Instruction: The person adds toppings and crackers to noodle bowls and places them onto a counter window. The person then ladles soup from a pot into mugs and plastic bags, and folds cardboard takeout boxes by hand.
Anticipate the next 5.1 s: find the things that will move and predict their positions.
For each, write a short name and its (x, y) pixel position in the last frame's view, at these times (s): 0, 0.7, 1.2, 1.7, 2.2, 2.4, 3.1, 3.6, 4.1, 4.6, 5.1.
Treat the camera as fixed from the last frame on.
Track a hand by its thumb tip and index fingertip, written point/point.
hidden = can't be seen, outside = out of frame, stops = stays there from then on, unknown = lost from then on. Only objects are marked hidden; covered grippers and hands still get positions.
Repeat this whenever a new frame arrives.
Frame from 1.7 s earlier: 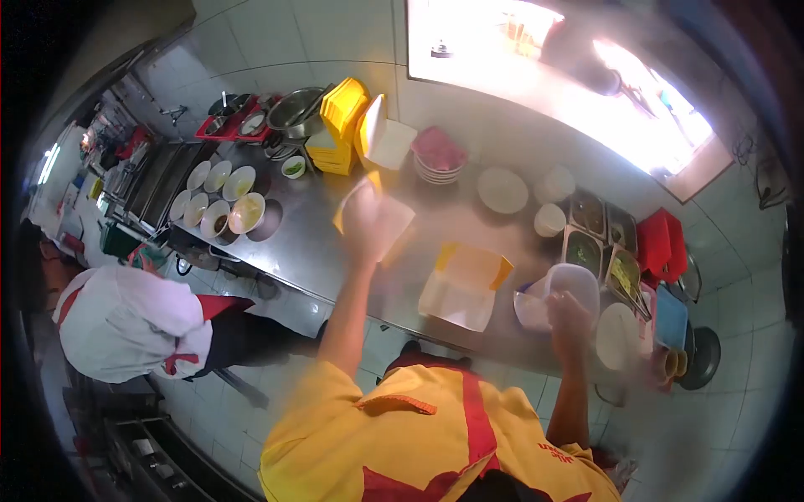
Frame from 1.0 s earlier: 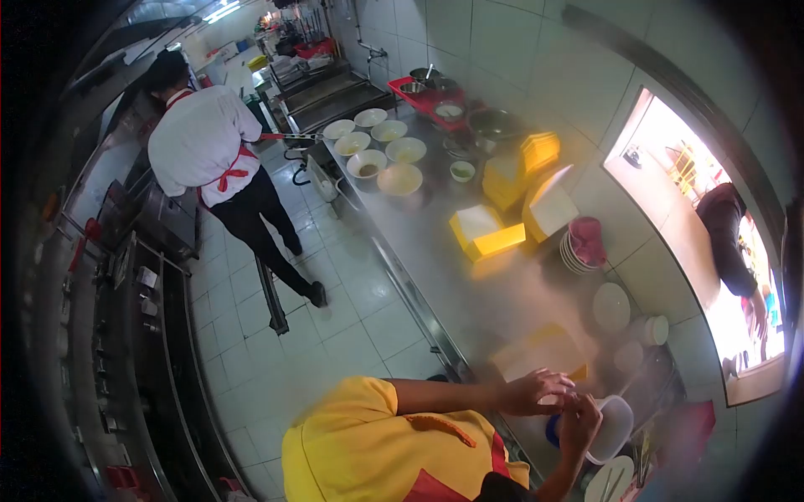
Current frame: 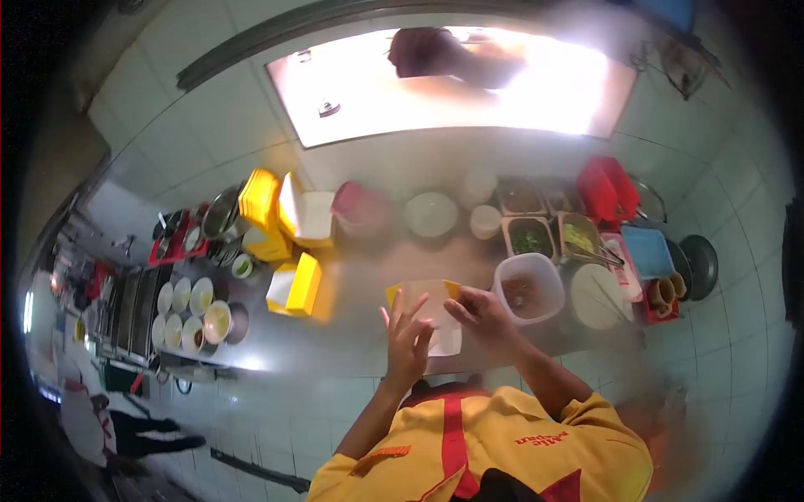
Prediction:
small clear plastic bag: (440, 314) (447, 312) (436, 319) (431, 321) (429, 321) (413, 330) (405, 339) (431, 335) (449, 331) (415, 342) (332, 329)
left hand: (433, 326)/(432, 328) (446, 325)/(438, 320) (440, 324)/(432, 318) (439, 328)/(437, 326) (417, 322)/(420, 330) (415, 325)/(417, 321) (421, 336)/(400, 311) (438, 333)/(420, 311) (453, 339)/(424, 314) (430, 345)/(386, 328) (350, 327)/(326, 307)
right hand: (445, 309)/(462, 313) (458, 309)/(468, 308) (447, 311)/(457, 318) (435, 317)/(446, 321) (430, 305)/(440, 310) (413, 334)/(411, 307) (411, 331)/(419, 327) (445, 324)/(447, 329) (468, 331)/(460, 325) (431, 341)/(422, 334) (346, 329)/(348, 326)

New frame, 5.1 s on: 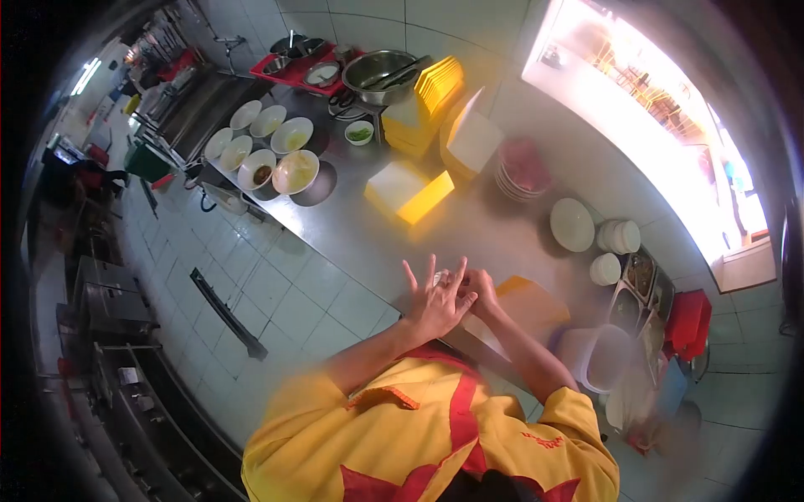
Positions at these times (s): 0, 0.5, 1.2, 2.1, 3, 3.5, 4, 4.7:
small clear plastic bag: (445, 279) (423, 254) (425, 254) stops
left hand: (474, 297)/(463, 258) (445, 272)/(439, 237) (428, 253)/(430, 247) (430, 249)/(430, 256) (430, 247)/(429, 245) (430, 249)/(429, 249) (429, 253)/(430, 250) (433, 257)/(429, 252)
right hand: (454, 284)/(455, 282) (435, 264)/(436, 257) (434, 256)/(437, 252) (435, 255)/(435, 249) (437, 251)/(440, 250) (435, 252)/(441, 252) (437, 254)/(441, 253) (435, 259)/(439, 254)

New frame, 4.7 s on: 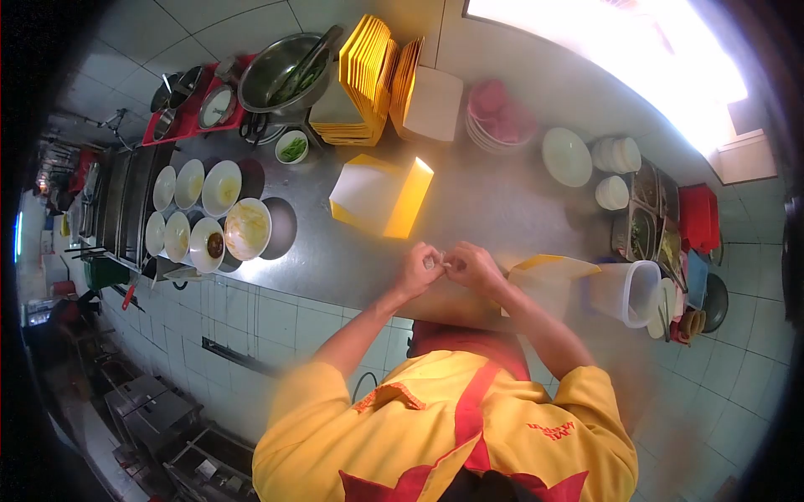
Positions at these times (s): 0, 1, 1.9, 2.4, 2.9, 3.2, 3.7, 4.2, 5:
left hand: (444, 265)/(436, 261) (441, 262)/(437, 258) (443, 264)/(436, 262) (441, 260)/(439, 256) (440, 256)/(438, 254) (440, 254)/(436, 255) (440, 251)/(437, 256) (436, 251)/(437, 254) (447, 256)/(445, 242)
right hand: (448, 269)/(450, 262) (447, 265)/(450, 255) (447, 264)/(448, 261) (449, 259)/(449, 259) (448, 257)/(453, 254) (445, 258)/(444, 255) (445, 257)/(444, 255) (438, 260)/(442, 253) (448, 253)/(452, 250)

